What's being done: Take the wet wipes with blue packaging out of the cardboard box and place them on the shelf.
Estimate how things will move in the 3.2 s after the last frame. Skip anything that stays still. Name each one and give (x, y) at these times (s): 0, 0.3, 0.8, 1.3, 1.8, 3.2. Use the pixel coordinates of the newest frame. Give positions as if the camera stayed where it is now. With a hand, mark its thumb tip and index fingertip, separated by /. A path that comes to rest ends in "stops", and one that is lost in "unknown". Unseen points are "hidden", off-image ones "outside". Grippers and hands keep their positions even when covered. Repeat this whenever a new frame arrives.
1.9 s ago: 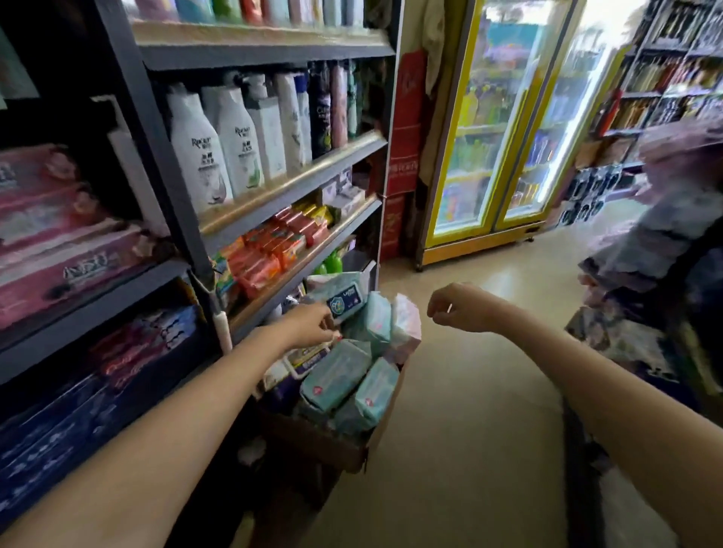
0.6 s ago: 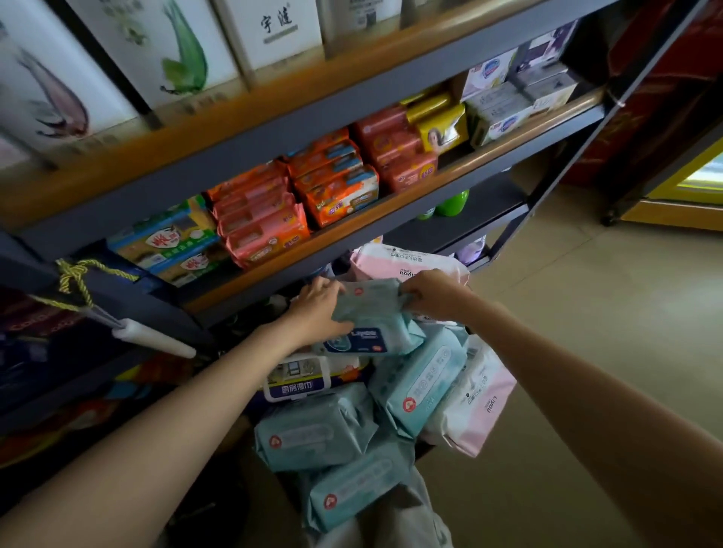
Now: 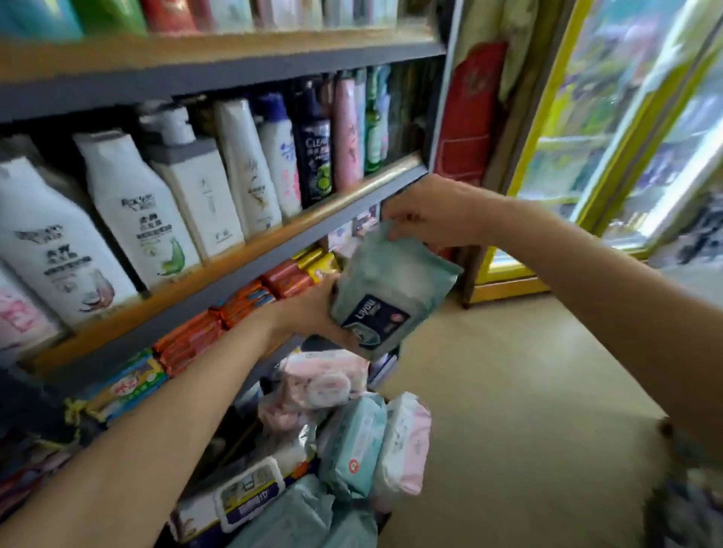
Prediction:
blue wet wipes pack: (390, 294) (671, 211) outside hidden hidden hidden
left hand: (366, 351)/(358, 282) (612, 265)/(578, 209) outside unknown
right hand: (383, 225)/(389, 226) outside unknown

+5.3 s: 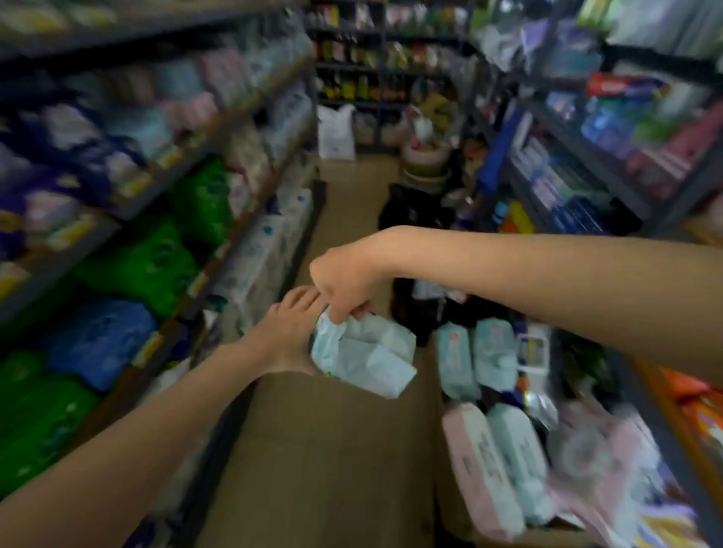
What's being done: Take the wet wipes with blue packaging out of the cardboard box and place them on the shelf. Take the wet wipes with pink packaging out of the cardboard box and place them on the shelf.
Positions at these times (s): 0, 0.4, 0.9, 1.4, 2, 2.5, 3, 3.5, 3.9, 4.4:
blue wet wipes pack: (364, 353) outside hidden hidden hidden hidden hidden hidden hidden hidden
left hand: (339, 373)/(338, 289) outside unknown
right hand: (337, 310)/(352, 312) outside unknown

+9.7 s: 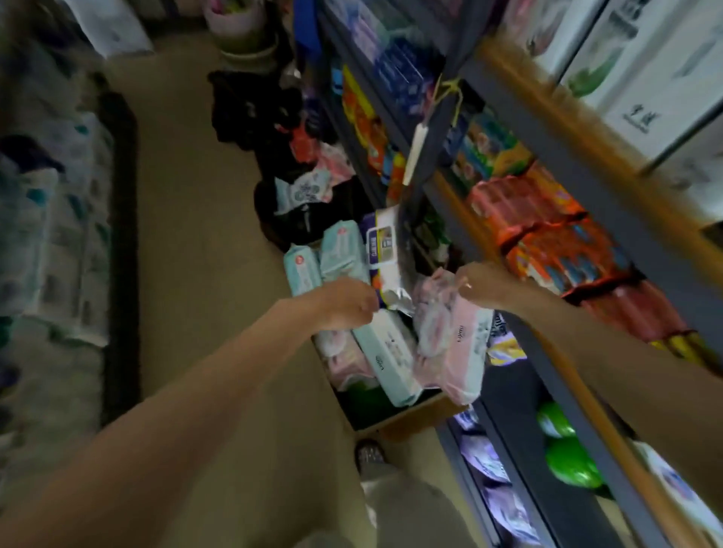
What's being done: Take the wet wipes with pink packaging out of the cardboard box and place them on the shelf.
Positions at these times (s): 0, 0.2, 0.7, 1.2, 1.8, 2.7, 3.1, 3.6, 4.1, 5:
pink wet wipes pack: (454, 334) (454, 334) (447, 346) (302, 313) hidden hidden hidden hidden hidden hidden
left hand: (366, 303)/(372, 302) (382, 268)/(383, 272) (383, 290)/(387, 295) (268, 303)/(274, 272) unknown
right hand: (463, 281)/(452, 282) (477, 278)/(454, 271) (455, 297)/(444, 303) (294, 221)/(287, 240) unknown

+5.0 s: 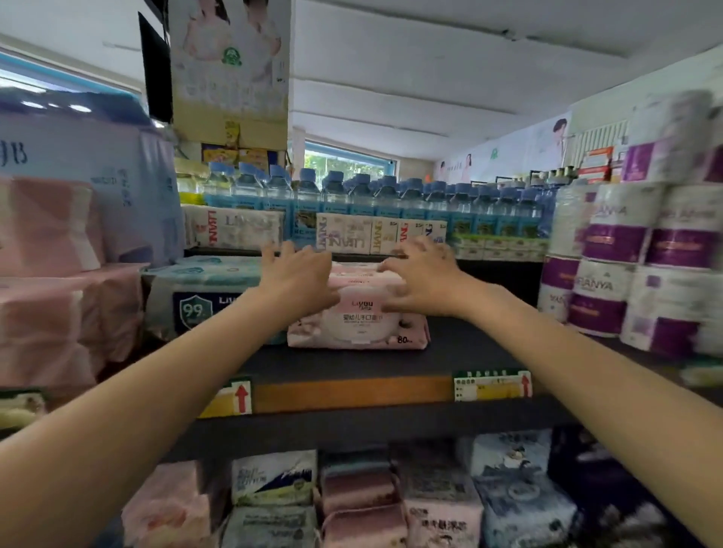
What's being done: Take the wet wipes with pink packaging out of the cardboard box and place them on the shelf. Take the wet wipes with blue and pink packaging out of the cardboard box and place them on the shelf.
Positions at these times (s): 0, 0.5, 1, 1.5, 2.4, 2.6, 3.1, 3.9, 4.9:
blue wet wipes pack: hidden hidden hidden hidden hidden hidden (671, 185) (352, 69) (218, 164)
left hand: (338, 289)/(325, 268) outside unknown
right hand: (373, 304)/(372, 263) outside unknown

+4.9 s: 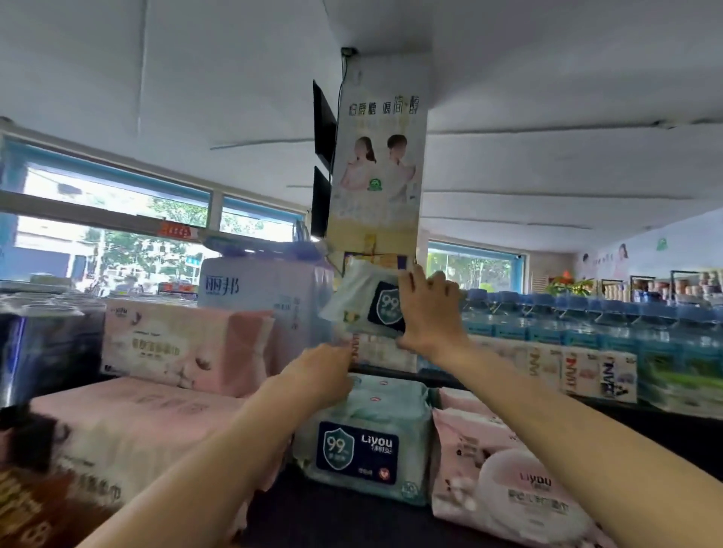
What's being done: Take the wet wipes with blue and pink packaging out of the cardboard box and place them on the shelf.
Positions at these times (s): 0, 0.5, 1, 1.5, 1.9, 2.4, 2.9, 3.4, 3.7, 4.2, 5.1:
blue wet wipes pack: (375, 301) (376, 352) (358, 361) hidden hidden hidden hidden hidden hidden hidden hidden
left hand: (348, 371)/(339, 361) (338, 384)/(335, 379) (527, 427)/(534, 421) unknown
right hand: (393, 332)/(402, 268) (382, 369)/(371, 323) (562, 427)/(547, 386) unknown

